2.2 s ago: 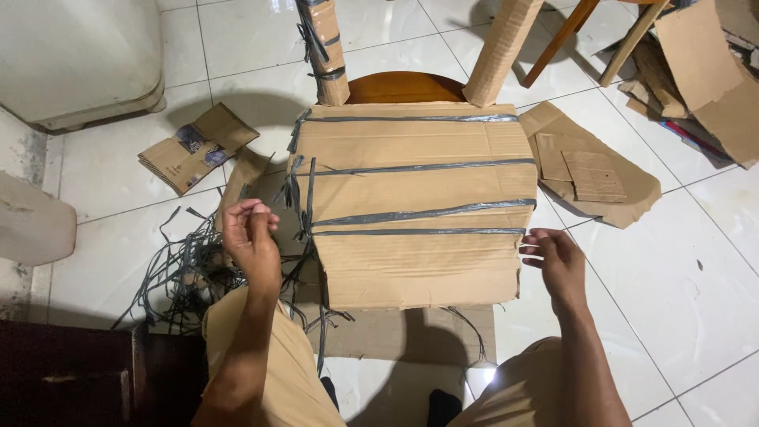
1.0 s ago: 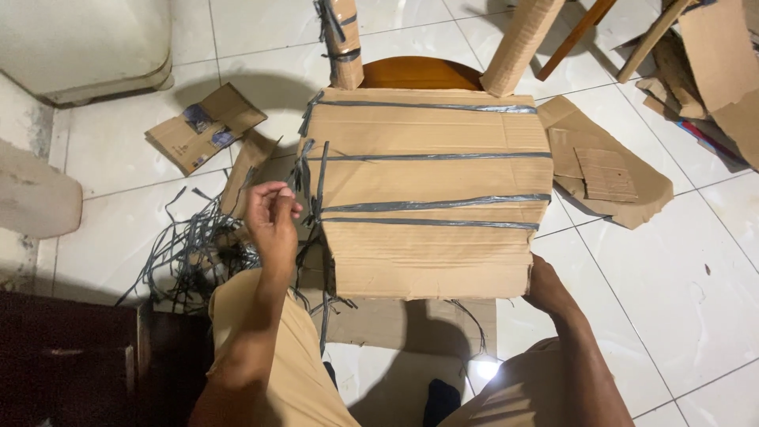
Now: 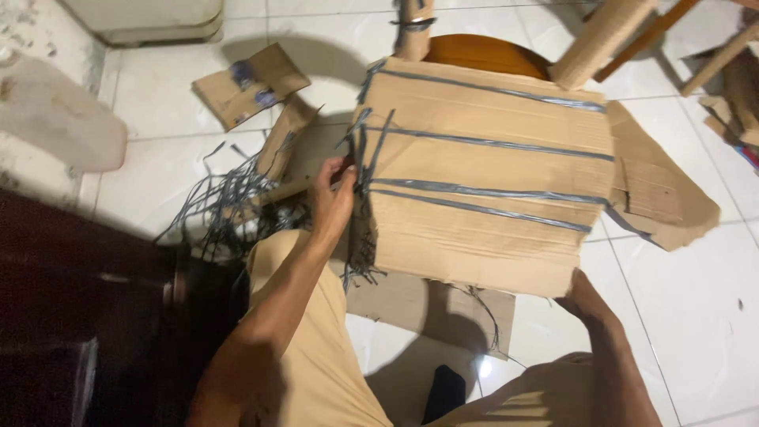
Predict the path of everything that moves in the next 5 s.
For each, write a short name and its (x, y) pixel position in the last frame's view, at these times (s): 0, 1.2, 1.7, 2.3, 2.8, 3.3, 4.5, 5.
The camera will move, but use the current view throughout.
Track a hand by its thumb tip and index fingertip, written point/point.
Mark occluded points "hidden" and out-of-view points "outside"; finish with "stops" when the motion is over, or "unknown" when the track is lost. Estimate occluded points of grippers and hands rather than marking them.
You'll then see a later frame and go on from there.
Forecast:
bunch of grey plastic strings: hidden (233, 200) (210, 173) (205, 125) (522, 156) (509, 162) (497, 157) (497, 157)
left hand: (352, 168)/(348, 162) (243, 208)/(223, 206) (204, 167)/(207, 172) (198, 99)/(208, 112) (599, 87)/(596, 85) (502, 149)/(500, 136) unknown

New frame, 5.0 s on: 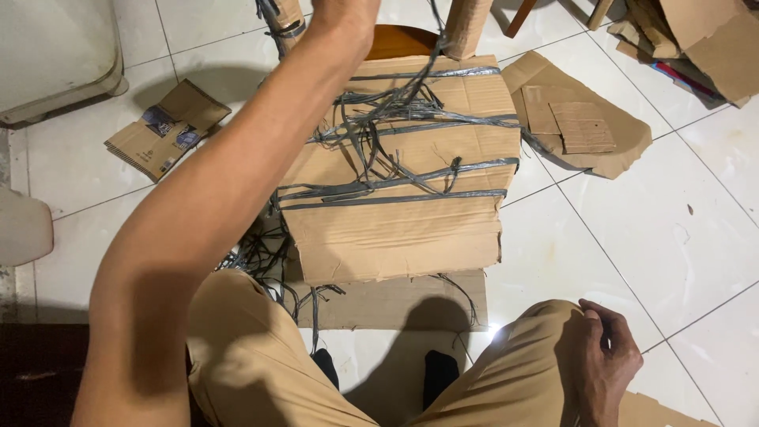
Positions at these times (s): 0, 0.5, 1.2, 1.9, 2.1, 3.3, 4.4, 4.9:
wooden chair wrapped in cardboard: (391, 164) (391, 164) (391, 164) (382, 166) (379, 167) (379, 169) (375, 121) (373, 120)
grey plastic string: hidden hidden (569, 220) (481, 272) (478, 275) (547, 73) (519, 1) (515, 11)
right hand: (592, 319)/(584, 308) (605, 306)/(601, 291) (559, 214)/(555, 222) (470, 222)/(469, 227) (471, 227)/(465, 234) outside outside outside

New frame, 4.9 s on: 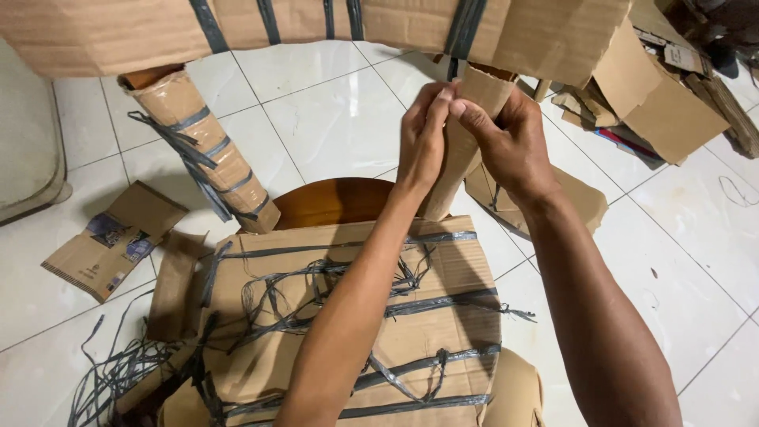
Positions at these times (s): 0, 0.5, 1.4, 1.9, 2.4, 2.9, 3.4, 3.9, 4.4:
grey plastic string: (495, 192) (459, 77) (444, 86) (460, 105) (472, 127) (479, 126) (488, 128) (503, 102) (490, 105)
left hand: (447, 97)/(465, 88) (454, 94)/(448, 71) (461, 107)/(451, 62) (474, 124)/(474, 111) (477, 150)/(486, 136) (467, 94)/(488, 86) (486, 101)/(479, 138) (453, 78)/(466, 88) (419, 71)/(420, 82)
right hand: (459, 107)/(462, 99) (463, 106)/(470, 91) (466, 122)/(504, 115) (528, 147)/(506, 115) (491, 120)/(486, 104) (486, 122)/(480, 127) (495, 114)/(490, 116) (545, 116)/(537, 119) (545, 108)/(532, 111)

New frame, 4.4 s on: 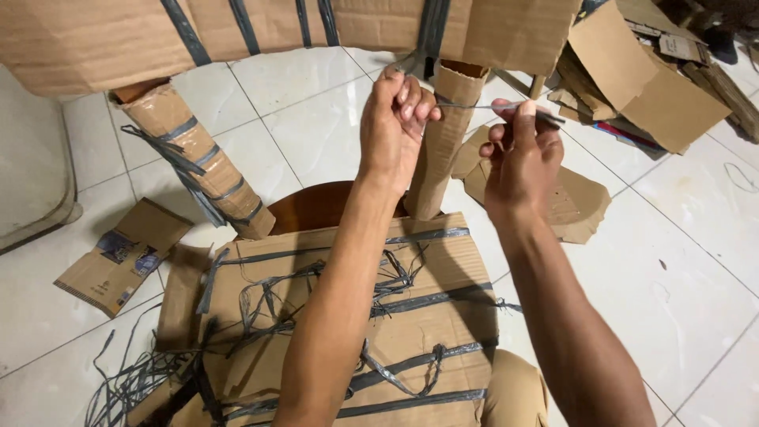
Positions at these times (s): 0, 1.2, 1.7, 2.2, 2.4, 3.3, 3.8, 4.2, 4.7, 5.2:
grey plastic string: (468, 107) (474, 103) (476, 100) (475, 99) (486, 95) (503, 104) (487, 103) (479, 99) (486, 105) (481, 109)
left hand: (397, 79)/(398, 89) (402, 74)/(401, 97) (404, 74)/(401, 98) (393, 85)/(392, 105) (420, 70)/(418, 98) (495, 135)/(490, 96) (463, 124)/(473, 105) (458, 118)/(466, 106) (468, 119)/(468, 113) (466, 117)/(468, 111)
right hand: (523, 107)/(512, 111) (517, 108)/(500, 107) (495, 117)/(478, 109) (504, 112)/(486, 107) (500, 115)/(475, 113) (471, 137)/(462, 121) (478, 108)/(479, 120) (477, 109)/(479, 106) (487, 103)/(490, 100) (475, 123)/(475, 118)

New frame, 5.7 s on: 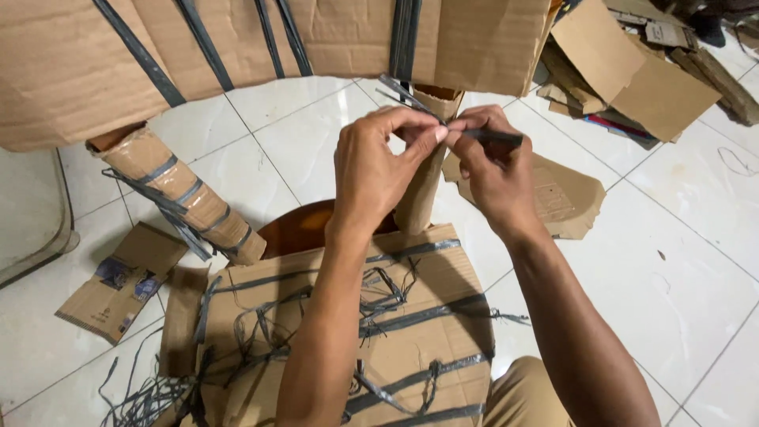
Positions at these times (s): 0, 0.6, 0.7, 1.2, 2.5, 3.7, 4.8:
grey plastic string: hidden hidden hidden hidden hidden (340, 307) (302, 240)
left hand: (439, 140)/(437, 134) (439, 140)/(437, 136) (439, 146)/(438, 139) (431, 150)/(429, 134) (425, 106)/(413, 79) (341, 306)/(337, 304) (302, 264)/(301, 266)
right hand: (446, 137)/(451, 134) (455, 127)/(455, 133) (449, 127)/(455, 126) (451, 123)/(458, 127) (530, 322)/(524, 319) (553, 398)/(544, 397) (540, 392)/(534, 392)

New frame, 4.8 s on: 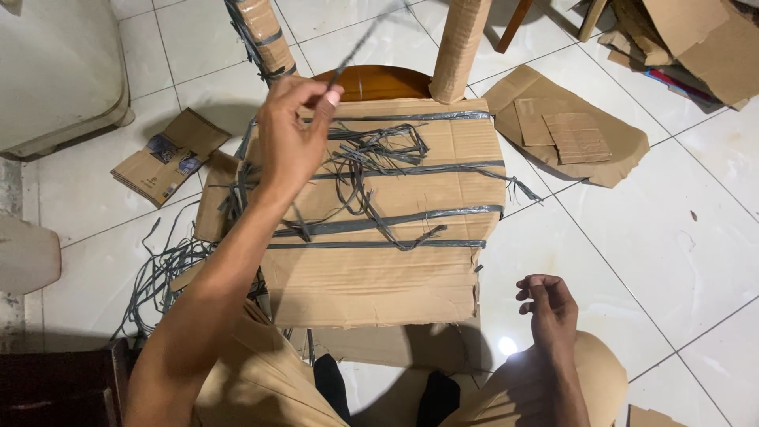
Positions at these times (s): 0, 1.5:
grey plastic string: (339, 71) (484, 99)
left hand: (337, 96)/(335, 99) (333, 167)/(342, 149)
right hand: (534, 281)/(528, 282) (506, 148)/(506, 147)

